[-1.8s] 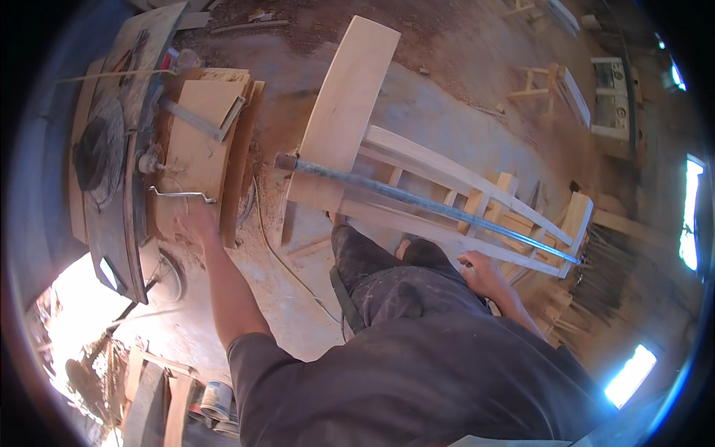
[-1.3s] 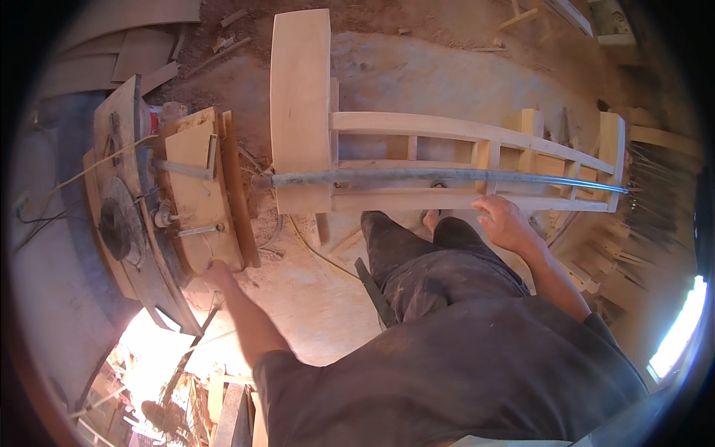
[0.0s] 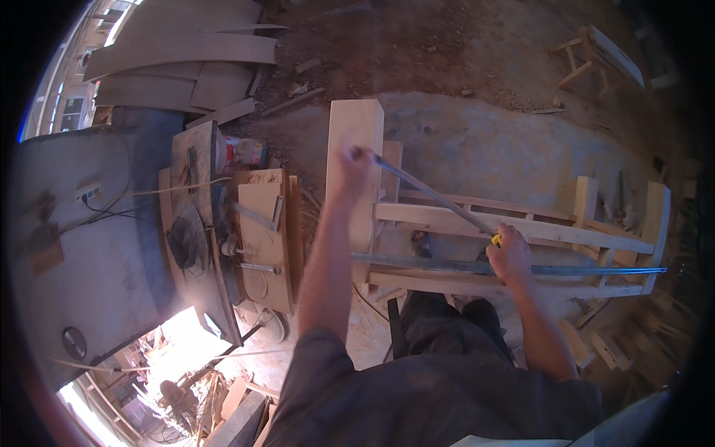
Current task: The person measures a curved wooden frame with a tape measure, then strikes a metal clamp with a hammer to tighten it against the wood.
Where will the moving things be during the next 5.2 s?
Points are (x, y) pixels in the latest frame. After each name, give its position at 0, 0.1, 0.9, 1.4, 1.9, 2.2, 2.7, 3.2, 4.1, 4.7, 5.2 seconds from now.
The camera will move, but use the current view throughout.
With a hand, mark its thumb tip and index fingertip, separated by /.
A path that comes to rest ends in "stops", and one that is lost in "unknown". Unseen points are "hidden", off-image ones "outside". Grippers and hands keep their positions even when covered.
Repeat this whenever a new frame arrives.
yellow tape measure: (498, 239) (500, 235) (507, 237) (572, 280) (624, 314) (620, 288) (613, 278) (611, 274) (524, 301) (477, 331) (479, 347)
left hand: (371, 154)/(359, 133) (347, 127)/(333, 106) (323, 124)/(308, 117) (466, 285)/(468, 287) (550, 279)/(551, 282) (579, 303)/(580, 299) (582, 322)/(573, 311) (585, 322)/(577, 312) (593, 309)/(592, 309) (547, 336)/(549, 337) (560, 355)/(559, 360)
right hand: (492, 244)/(495, 228) (494, 238)/(497, 222) (507, 234)/(507, 236) (607, 300)/(606, 297) (638, 320)/(636, 319) (642, 302)/(640, 301) (642, 293)/(640, 293) (642, 292)/(639, 291) (598, 321)/(593, 320) (590, 265)/(584, 269) (618, 246)/(614, 247)

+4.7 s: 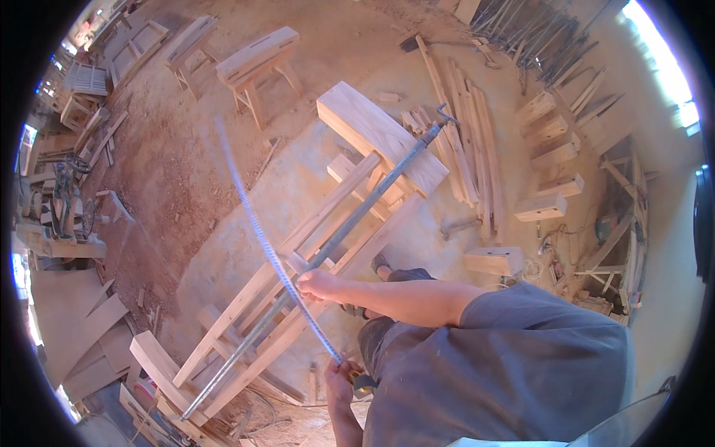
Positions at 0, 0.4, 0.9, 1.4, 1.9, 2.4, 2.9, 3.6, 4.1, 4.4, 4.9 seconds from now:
yellow tape measure: (351, 377) (361, 374) (365, 356) (354, 352) (348, 371) (264, 401) (209, 439) (204, 432) (205, 428) (205, 428) (209, 435)
left hand: (344, 362)/(348, 361) (361, 372)/(369, 374) (359, 352)/(368, 362) (351, 345)/(361, 354) (349, 360)/(357, 370) (266, 396)/(268, 396) (209, 434)/(211, 434) (206, 427)/(209, 428) stops
right hand: (299, 286)/(302, 291) (311, 233)/(311, 238) (343, 159)/(342, 168) (341, 159)/(339, 166) (335, 168)/(338, 177) (355, 218)/(358, 223) (338, 322)/(336, 319) (306, 385)/(305, 378) (304, 384)/(305, 377) (299, 391)/(300, 384) (285, 396)/(287, 388)

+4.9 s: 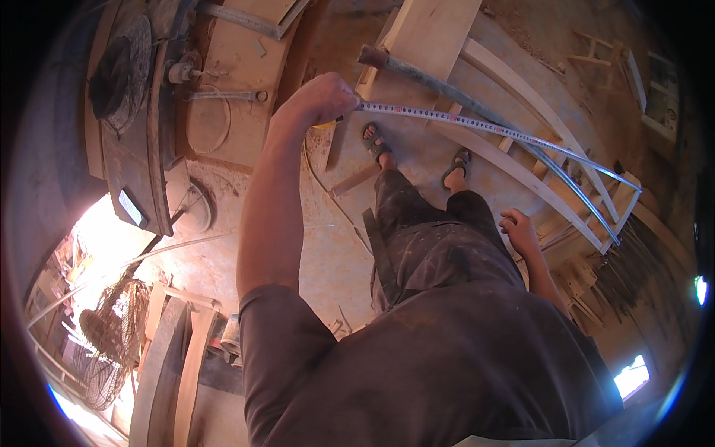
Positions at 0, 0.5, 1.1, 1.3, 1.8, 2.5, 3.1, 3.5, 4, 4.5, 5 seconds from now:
yellow tape measure: (325, 121) (336, 109) (375, 171) (372, 177) (382, 199) (307, 175) (228, 120) (224, 124) hidden hidden hidden
left hand: (353, 102)/(340, 107) (350, 100)/(336, 106) (391, 156)/(371, 163) (393, 157)/(373, 165) (388, 161)/(385, 170) (296, 151)/(295, 153) (238, 126)/(219, 123) (257, 149)/(231, 146) (363, 271)/(354, 252) (474, 147)/(463, 107) (534, 284)/(525, 255)
right hand: (505, 222)/(503, 215) (499, 219)/(497, 213) (486, 226)/(482, 216) (484, 230)/(480, 223) (495, 223)/(491, 217) (524, 220)/(521, 214) (503, 234)/(500, 228) (499, 236)/(497, 230) (469, 249)/(469, 243) (424, 310)/(418, 307) (456, 343)/(447, 334)

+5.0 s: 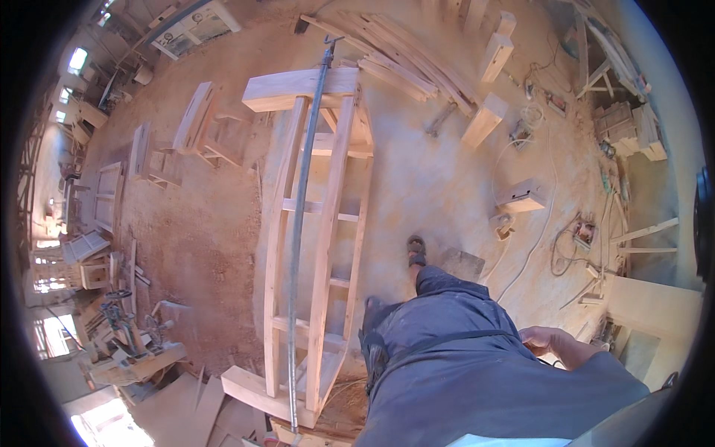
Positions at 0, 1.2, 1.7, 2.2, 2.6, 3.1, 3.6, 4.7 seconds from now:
hammer with wooden handle: (440, 120) (440, 120) (443, 125) (437, 117) (397, 71) (418, 24) (382, 34) (395, 66)
left hand: (361, 376)/(355, 361) (302, 148)/(298, 155) (298, 152)/(295, 158) (309, 144)/(309, 150) (317, 139)/(316, 143) (321, 126)/(320, 128) stops
right hand: (511, 344)/(500, 350) (465, 137)/(463, 138) (445, 132)/(440, 129) (435, 122)/(437, 124) (401, 83)/(403, 82) (409, 26)/(411, 25) (388, 39)/(389, 40) (404, 74)/(403, 71)

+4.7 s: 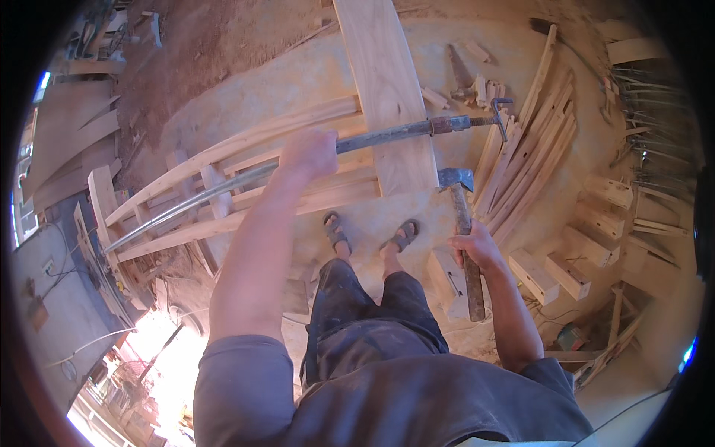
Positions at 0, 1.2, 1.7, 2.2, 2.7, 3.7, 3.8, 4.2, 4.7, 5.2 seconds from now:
yellow tape measure: hidden (115, 288) (115, 288) (119, 283) (101, 286) (104, 256) (100, 256) (98, 251) (95, 243) (166, 250)
left hand: (326, 154)/(332, 144) (203, 313)/(199, 311) (139, 284)/(139, 284) (130, 282)/(126, 279) (129, 279)/(125, 272) (94, 218)/(93, 210) (94, 203)/(92, 200) (97, 173)/(97, 171) (99, 173)/(98, 171) (127, 265)/(129, 267)
right hand: (451, 241)/(457, 236) (286, 215)/(286, 207) (165, 271)/(165, 265) (140, 277)/(143, 273) (125, 279)/(129, 272) (165, 255)/(169, 245) (160, 258)/(167, 257) (146, 252)/(152, 252) (157, 245)/(163, 246) (216, 239)/(224, 241)

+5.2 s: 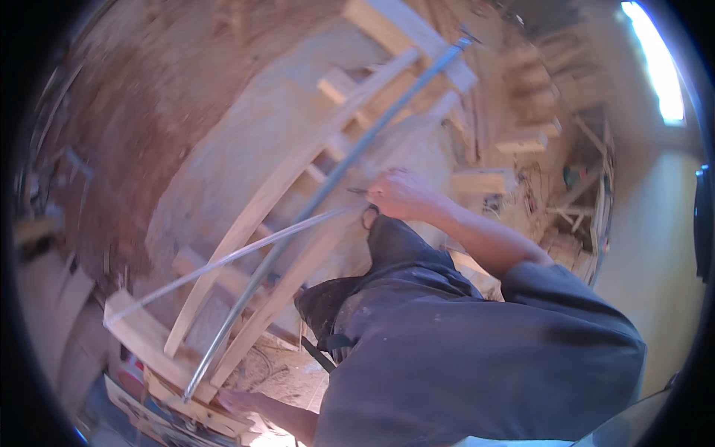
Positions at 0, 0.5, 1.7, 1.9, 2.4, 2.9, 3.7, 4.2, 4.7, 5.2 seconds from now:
yellow tape measure: (375, 199) (506, 102) (492, 72) (493, 71) (496, 75) (477, 152) (473, 293) (462, 276) (438, 283) (454, 282)
left hand: (227, 385)/(230, 386) (341, 267)/(337, 261) (425, 267)/(407, 266) (427, 265)/(409, 264) (434, 242)/(417, 241) (431, 169)/(430, 167) (425, 280)/(430, 286) (419, 273)/(420, 291) (395, 292)/(395, 300) (409, 297)/(411, 299)
right hand: (376, 196)/(379, 198) (486, 107)/(483, 109) (468, 81)/(468, 84) (468, 81)/(468, 84) (472, 87)/(472, 90) (450, 172)/(447, 176) (364, 164)/(363, 172) (378, 104)/(374, 115) (378, 110)/(379, 122) (379, 115)/(380, 129)

